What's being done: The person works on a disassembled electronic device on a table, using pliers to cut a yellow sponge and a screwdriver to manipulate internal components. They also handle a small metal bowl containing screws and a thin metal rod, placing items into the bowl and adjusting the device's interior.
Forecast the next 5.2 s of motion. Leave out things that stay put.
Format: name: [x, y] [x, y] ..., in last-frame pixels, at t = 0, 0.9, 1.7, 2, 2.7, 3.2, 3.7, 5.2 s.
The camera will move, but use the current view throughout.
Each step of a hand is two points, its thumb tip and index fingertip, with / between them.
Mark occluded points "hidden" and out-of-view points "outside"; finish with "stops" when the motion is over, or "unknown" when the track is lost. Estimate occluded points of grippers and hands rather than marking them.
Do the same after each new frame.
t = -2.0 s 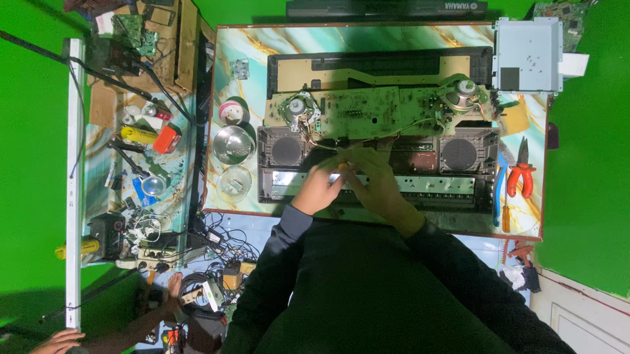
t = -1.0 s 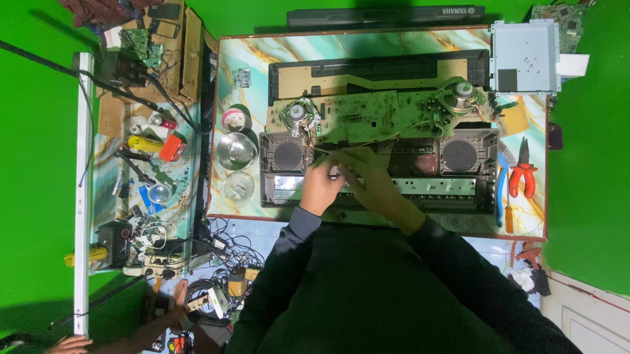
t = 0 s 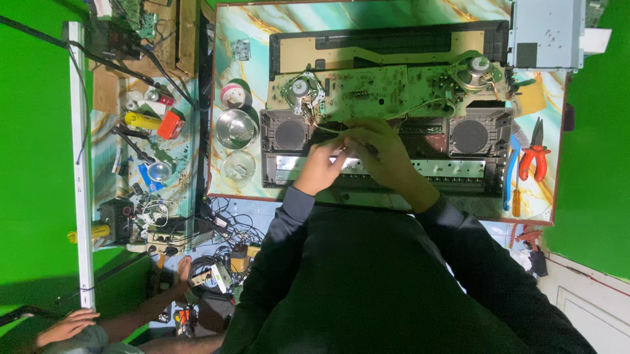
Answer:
orange and black screwdriver: hidden [353, 147] [369, 139] [374, 146] [382, 141] [382, 134] [396, 140] [392, 147]
left hand: [348, 151]/[349, 135] [353, 153]/[349, 139] [342, 164]/[338, 145] [346, 160]/[338, 150] [347, 161]/[341, 147] [346, 162]/[342, 148] [344, 156]/[345, 155] [344, 150]/[348, 145]
right hand: [352, 143]/[347, 133] [365, 144]/[349, 125] [350, 156]/[348, 152] [350, 157]/[349, 154] [348, 155]/[350, 155] [351, 156]/[350, 152] stops

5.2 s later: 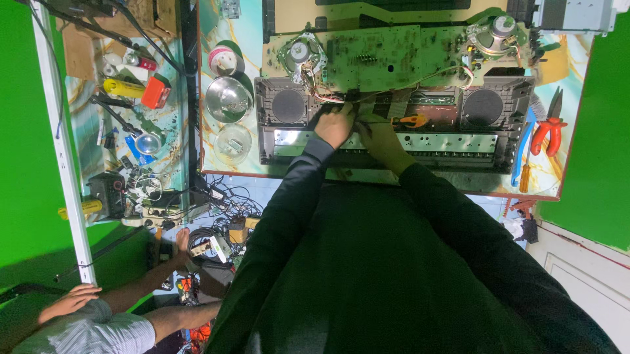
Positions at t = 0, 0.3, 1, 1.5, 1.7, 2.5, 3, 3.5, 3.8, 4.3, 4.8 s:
orange and black screwdriver: [402, 120] [405, 119] [386, 71] [366, 75] [369, 73] [379, 72] [361, 67] [356, 56] [351, 58] [330, 71] [256, 105]
left hand: [348, 121]/[352, 116] [349, 128]/[352, 119] [372, 131]/[376, 117] [362, 125]/[366, 122] [357, 130]/[365, 118] [343, 124]/[369, 114] [317, 106]/[370, 111] [306, 103]/[358, 119] [304, 104]/[363, 116] [317, 115]/[354, 138] [294, 147]/[308, 170]
right hand: [359, 127]/[359, 122] [358, 126]/[359, 124] [355, 147]/[353, 134] [358, 151]/[364, 147] [372, 133]/[376, 119] [375, 133]/[377, 123] [363, 160]/[366, 148] [361, 167]/[367, 148] [364, 166]/[364, 148] [350, 176]/[351, 162] [317, 192]/[315, 182]

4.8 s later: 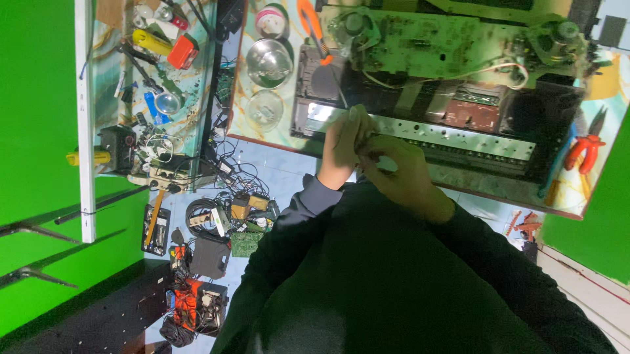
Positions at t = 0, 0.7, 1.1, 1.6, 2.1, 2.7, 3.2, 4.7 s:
orange and black screwdriver: [324, 57] [163, 146] [124, 162] [96, 120] [78, 4] outside outside outside
left hand: [354, 107]/[360, 136] [172, 186]/[167, 172] [135, 190]/[148, 195] [104, 145]/[124, 144] [73, 24]/[86, 41] [101, 0]/[107, 26] outside outside
right hand: [364, 160]/[365, 149] [230, 160]/[234, 173] [173, 156]/[172, 148] [139, 102]/[141, 97] [103, 20]/[105, 14] [166, 50]/[172, 46] [200, 26]/[209, 28] outside

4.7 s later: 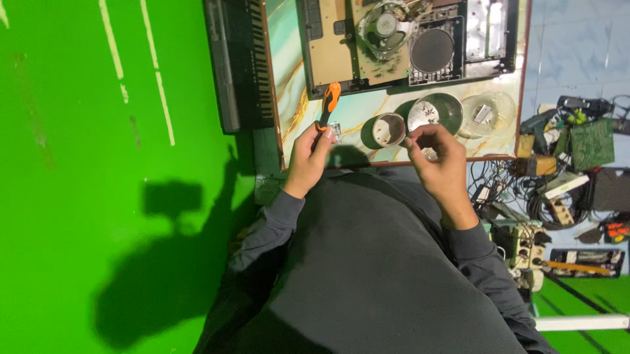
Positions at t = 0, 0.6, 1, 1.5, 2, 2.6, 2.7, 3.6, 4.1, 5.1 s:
orange and black screwdriver: [324, 120] [344, 127] [355, 124] [357, 123] [354, 121] [346, 132] [343, 133] [373, 154] [489, 190] outside
left hand: [329, 132]/[333, 139] [349, 138]/[350, 147] [359, 136]/[362, 147] [360, 136]/[365, 147] [346, 130]/[365, 144] [337, 134]/[343, 145] [335, 135]/[339, 145] [363, 161]/[369, 161] [442, 191]/[442, 195] outside
right hand: [408, 141]/[412, 135] [415, 144]/[407, 139] [423, 137]/[415, 132] [409, 140]/[409, 129] [414, 133]/[413, 132] [400, 142]/[400, 145] [398, 144]/[401, 144] [374, 173]/[379, 162] [476, 189]/[479, 185] outside

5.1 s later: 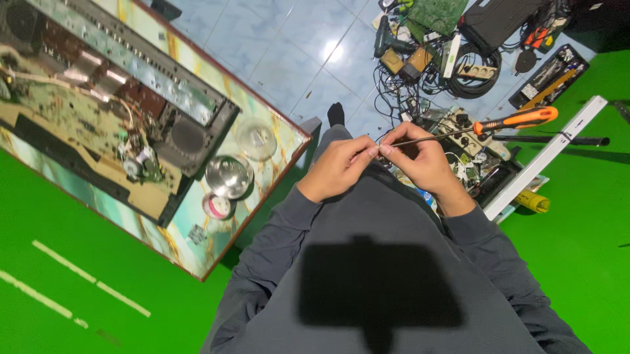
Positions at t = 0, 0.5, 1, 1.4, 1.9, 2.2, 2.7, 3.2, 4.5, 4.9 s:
orange and black screwdriver: [479, 128] outside outside outside outside outside outside outside [231, 180] [224, 217]
left hand: [373, 152]/[373, 153] [286, 33]/[294, 41] outside outside outside outside outside outside [265, 246]/[274, 237] [220, 246]/[230, 238]
right hand: [384, 150]/[388, 144] [336, 24]/[340, 17] outside outside outside outside outside outside [209, 154]/[218, 156] [210, 193]/[223, 197]

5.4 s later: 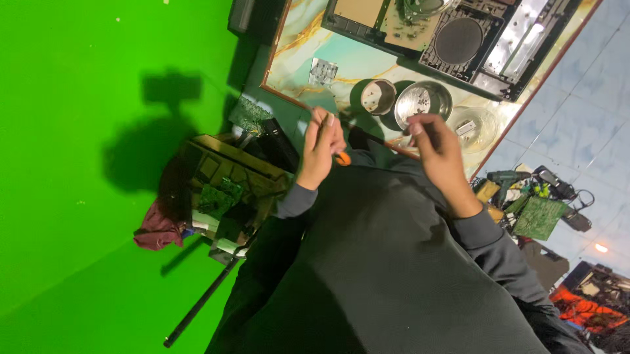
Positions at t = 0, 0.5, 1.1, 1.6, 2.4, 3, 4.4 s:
orange and black screwdriver: [325, 133] [323, 112] [326, 58] [341, 61] [348, 72] [341, 72] [349, 73]
left hand: [331, 115]/[327, 129] [340, 110]/[346, 116] [341, 67]/[348, 76] [352, 73]/[359, 83] [352, 77]/[361, 79] [343, 78]/[351, 81] [363, 96]/[366, 96]
right hand: [414, 126]/[410, 123] [428, 125]/[427, 124] [406, 120]/[398, 127] [401, 108]/[400, 113] [380, 103]/[383, 105] [372, 99]/[374, 101] [383, 96]/[369, 103]

